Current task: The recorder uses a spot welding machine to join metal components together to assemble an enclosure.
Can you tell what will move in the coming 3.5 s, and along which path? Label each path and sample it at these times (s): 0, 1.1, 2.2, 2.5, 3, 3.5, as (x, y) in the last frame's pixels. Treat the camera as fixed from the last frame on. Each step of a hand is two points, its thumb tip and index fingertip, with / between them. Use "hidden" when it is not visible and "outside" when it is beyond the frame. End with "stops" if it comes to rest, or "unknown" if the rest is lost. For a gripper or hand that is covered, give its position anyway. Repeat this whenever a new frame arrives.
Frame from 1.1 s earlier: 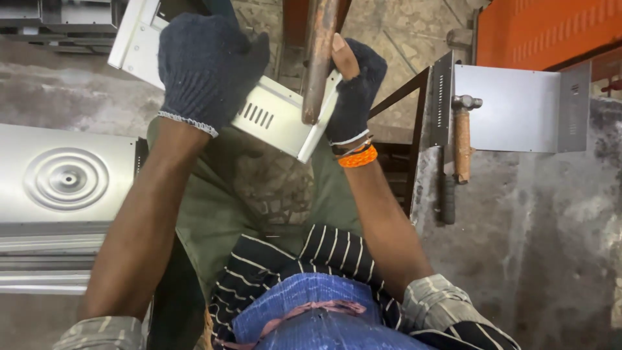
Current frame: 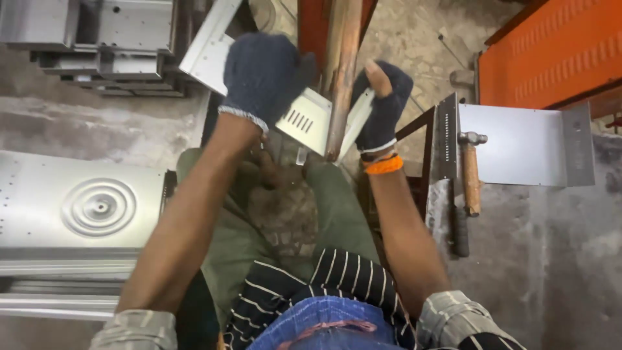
folded sheet metal enclosure: (282, 97) (277, 163) (574, 243) (592, 279) (596, 268) (592, 268)
left hand: (315, 49)/(290, 66) (299, 114)/(274, 138) outside (539, 336)/(563, 314) (460, 267)/(466, 250) (398, 212)/(397, 200)
right hand: (375, 59)/(364, 81) (390, 103)/(361, 123) outside (535, 213)/(546, 231) (514, 197)/(539, 195) (390, 184)/(394, 175)

